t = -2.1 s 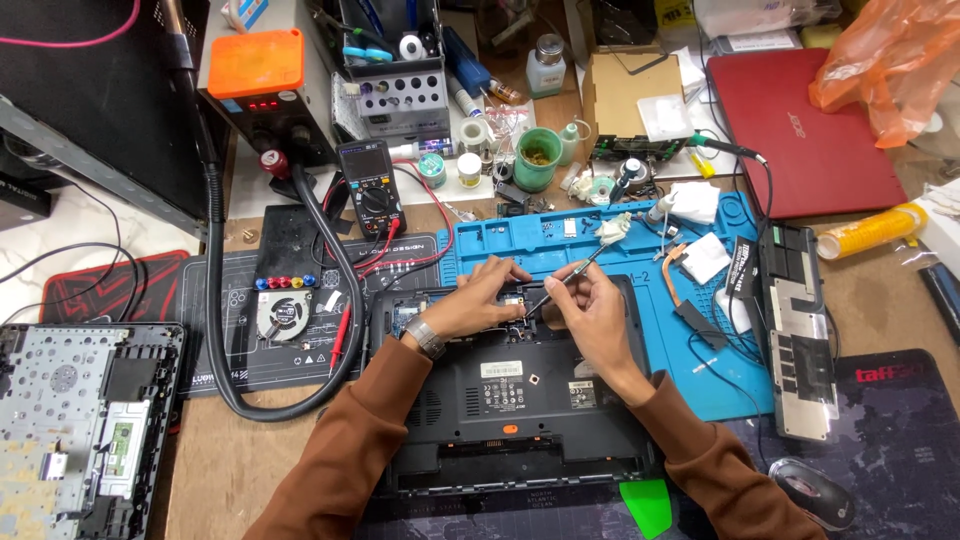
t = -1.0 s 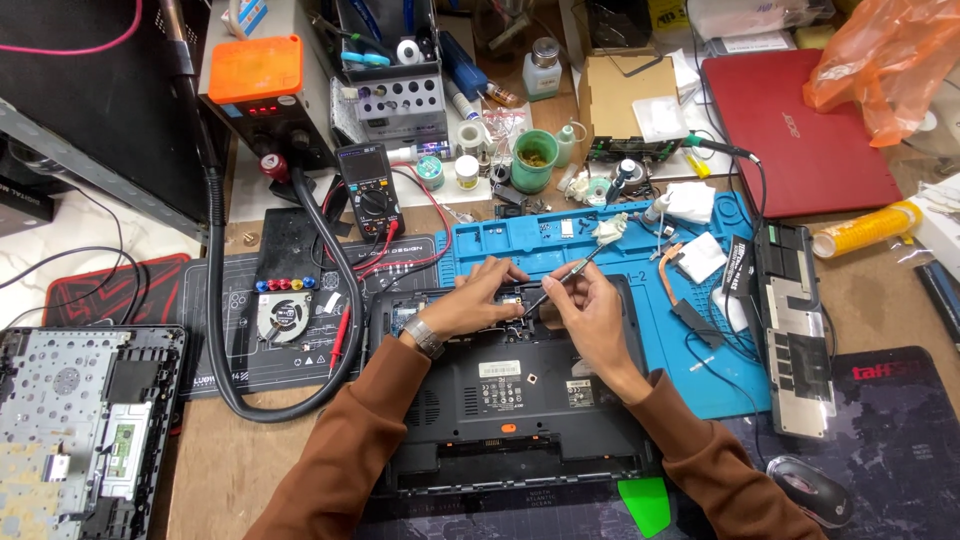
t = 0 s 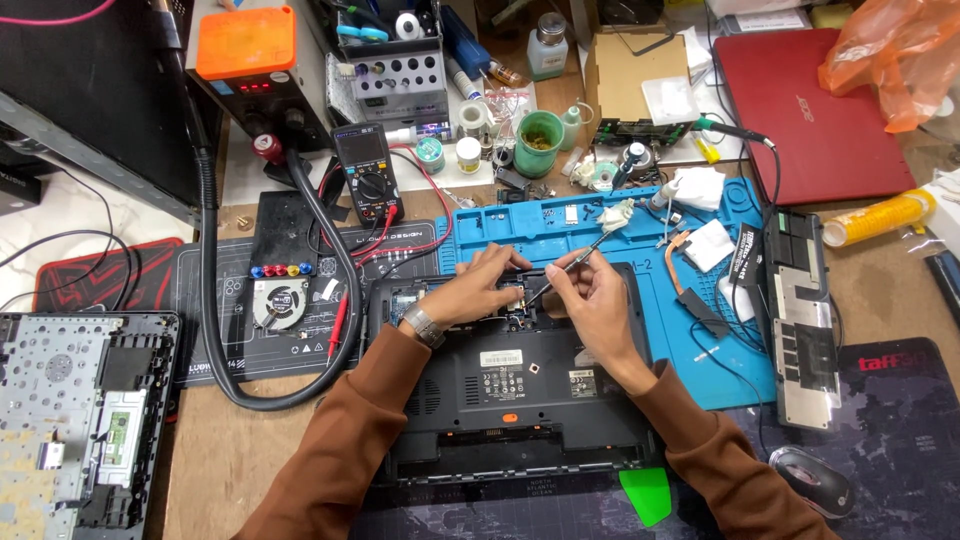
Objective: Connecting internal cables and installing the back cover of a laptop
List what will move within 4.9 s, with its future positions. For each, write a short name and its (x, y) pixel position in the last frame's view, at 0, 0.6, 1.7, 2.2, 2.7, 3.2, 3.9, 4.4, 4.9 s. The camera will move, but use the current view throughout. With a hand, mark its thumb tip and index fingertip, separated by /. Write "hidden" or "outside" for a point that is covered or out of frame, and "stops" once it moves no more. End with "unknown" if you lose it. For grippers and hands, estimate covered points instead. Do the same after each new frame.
right hand: (547, 270)/(551, 266) (547, 269)/(551, 267) (548, 270)/(552, 267) (549, 270)/(551, 268) (560, 263)/(562, 260) stops

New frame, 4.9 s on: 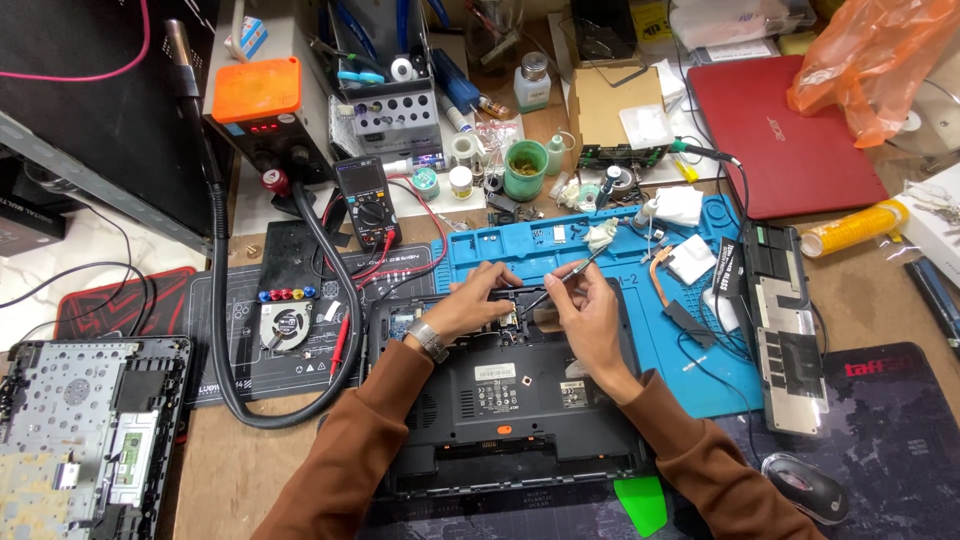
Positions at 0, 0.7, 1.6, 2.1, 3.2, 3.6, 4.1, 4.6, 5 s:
left hand: (510, 308)/(518, 289) (491, 308)/(500, 287) (491, 339)/(497, 335) (490, 337)/(498, 336) (492, 336)/(499, 336) (491, 335)/(500, 336) (493, 330)/(513, 315) stops
right hand: (552, 277)/(554, 275) (544, 283)/(546, 277) (529, 295)/(531, 291) (532, 293)/(533, 288) (529, 293)/(532, 288) (550, 281)/(550, 273) (555, 275)/(555, 267) (555, 275)/(555, 267) (560, 274)/(553, 258)

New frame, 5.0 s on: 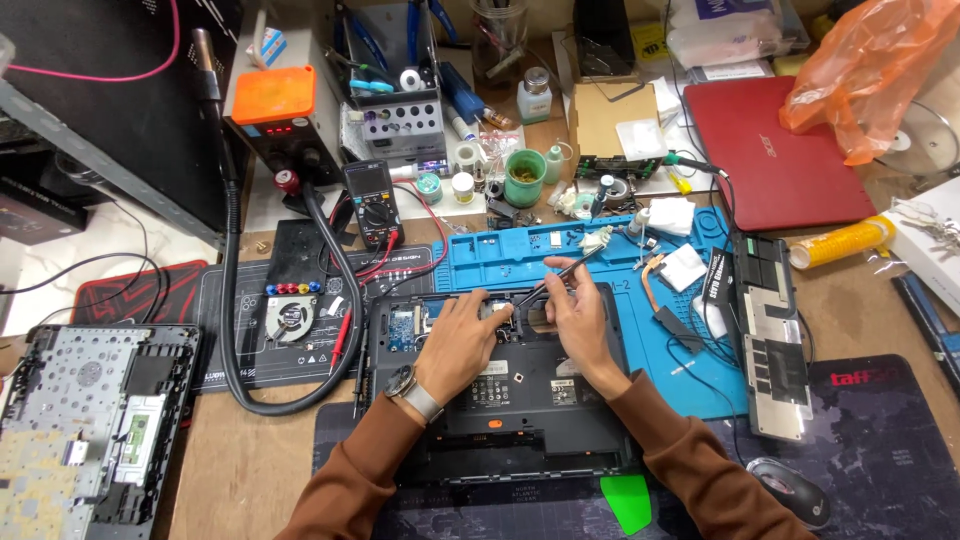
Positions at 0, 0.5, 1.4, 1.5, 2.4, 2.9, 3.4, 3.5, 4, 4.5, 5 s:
black metal tweezers: (555, 278) (555, 269) (552, 283) (548, 283) (444, 121) (432, 115) (430, 109) (431, 110) (420, 111) stops
left hand: (489, 325)/(510, 313) (487, 328)/(511, 310) (412, 321)/(447, 276) (394, 316)/(425, 268) (403, 220)/(425, 178) (386, 216)/(409, 175) (391, 219)/(415, 180) (396, 218)/(418, 180) (400, 215)/(421, 178) stops
right hand: (551, 274)/(546, 260) (551, 275)/(557, 254) (548, 282)/(545, 273) (542, 281)/(550, 264) (451, 117)/(450, 110) (419, 120)/(422, 111) (425, 112)/(428, 105) (426, 110)/(428, 103) (415, 113)/(416, 105) (416, 109)/(417, 103) (421, 112)/(423, 105)

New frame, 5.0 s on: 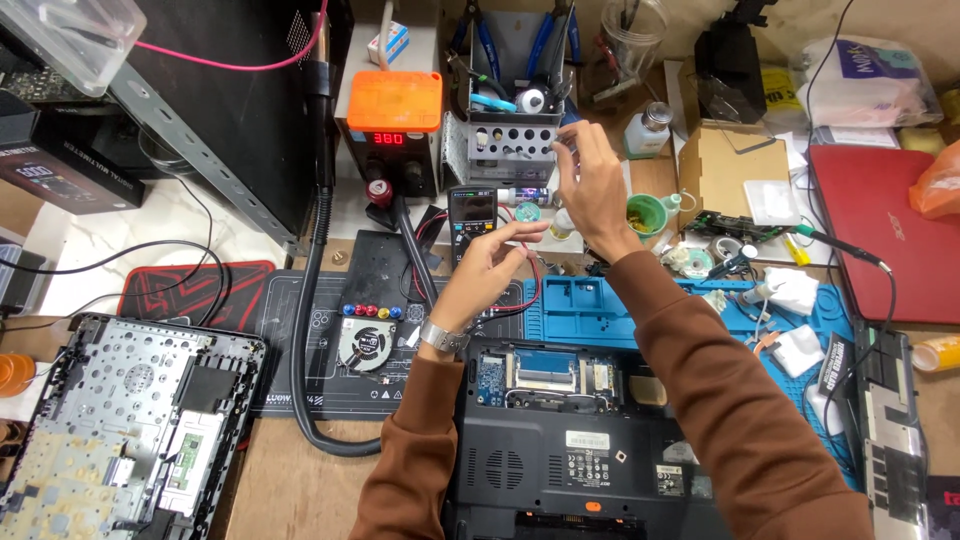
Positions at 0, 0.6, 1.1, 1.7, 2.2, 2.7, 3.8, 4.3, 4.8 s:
laptop back cover panel: (894, 420) (894, 420) (894, 420) (894, 420) (894, 420) (874, 431) (938, 353) (623, 360) (612, 357)
left hand: (522, 252)/(549, 219) (525, 251)/(549, 221) (537, 255)/(561, 226) (625, 304)/(648, 275) (711, 375)/(730, 357) (819, 438)/(845, 432) (835, 500)/(838, 380) (571, 414)/(579, 346) (541, 374)/(563, 349)
right hand: (554, 142)/(558, 135) (547, 151)/(550, 141) (558, 179)/(561, 143) (642, 324)/(648, 332) (824, 387)/(831, 386) (859, 429)/(907, 413) (906, 416)/outside (746, 394)/(735, 375) (731, 382)/(715, 374)

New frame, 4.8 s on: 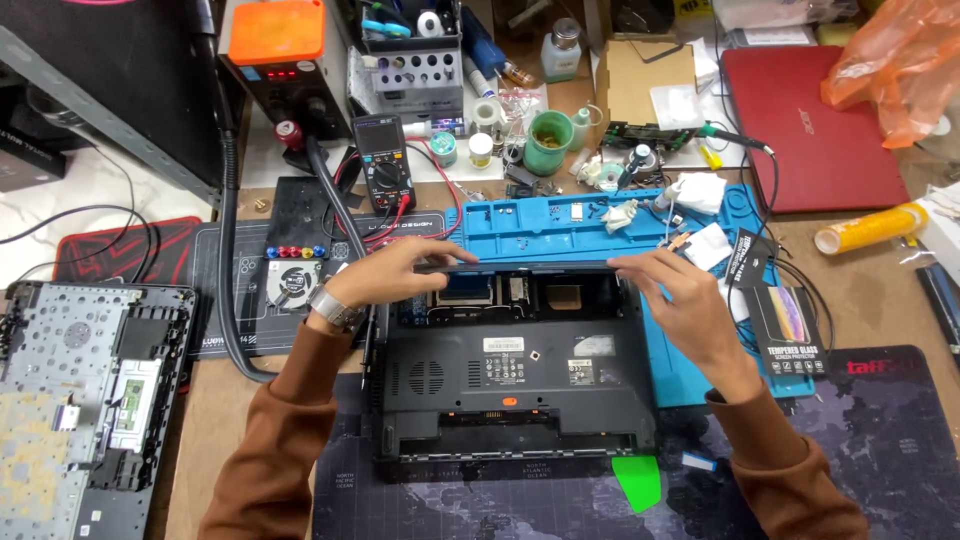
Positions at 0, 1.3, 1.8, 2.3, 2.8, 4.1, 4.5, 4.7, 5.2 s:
laptop back cover panel: (525, 267) (510, 296) stops
left hand: (447, 284)/(473, 262) (404, 324)/(408, 287) (413, 310)/(418, 285) (511, 339)/(510, 297) (569, 351)/(572, 315) (481, 360)/(489, 327) (447, 315)/(470, 301) (450, 297)/(474, 283) (447, 286)/(469, 269)
right hand: (627, 273)/(611, 267) (614, 324)/(606, 295) (614, 317)/(601, 301) (581, 367)/(599, 315) (585, 362)/(596, 318) (513, 344)/(503, 315) (548, 271)/(549, 250) (610, 200)/(647, 178) (621, 165)/(623, 164)

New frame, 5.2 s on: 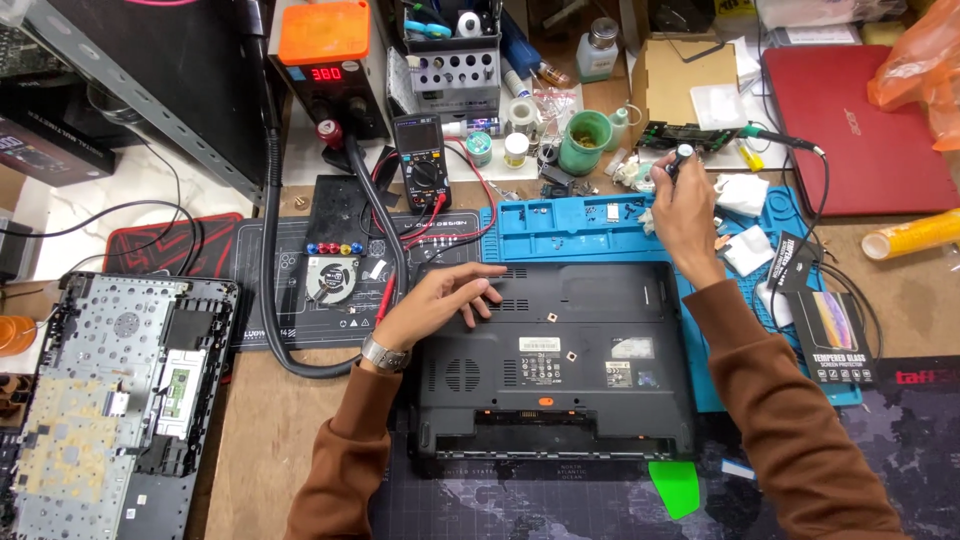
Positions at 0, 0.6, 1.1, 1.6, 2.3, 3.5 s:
black screwdriver with silver cap: (677, 164) (624, 215) (584, 255) (602, 238) (599, 205) (599, 209)
left hand: (485, 284)/(506, 268) (492, 275)/(508, 263) (514, 218)/(509, 212) (518, 217)/(514, 210) (544, 228)/(535, 217) (551, 233)/(549, 223)
right hand: (659, 165)/(661, 164) (598, 217)/(600, 207) (571, 250)/(567, 233) (582, 236)/(580, 223) (593, 206)/(590, 191) (591, 209)/(590, 198)

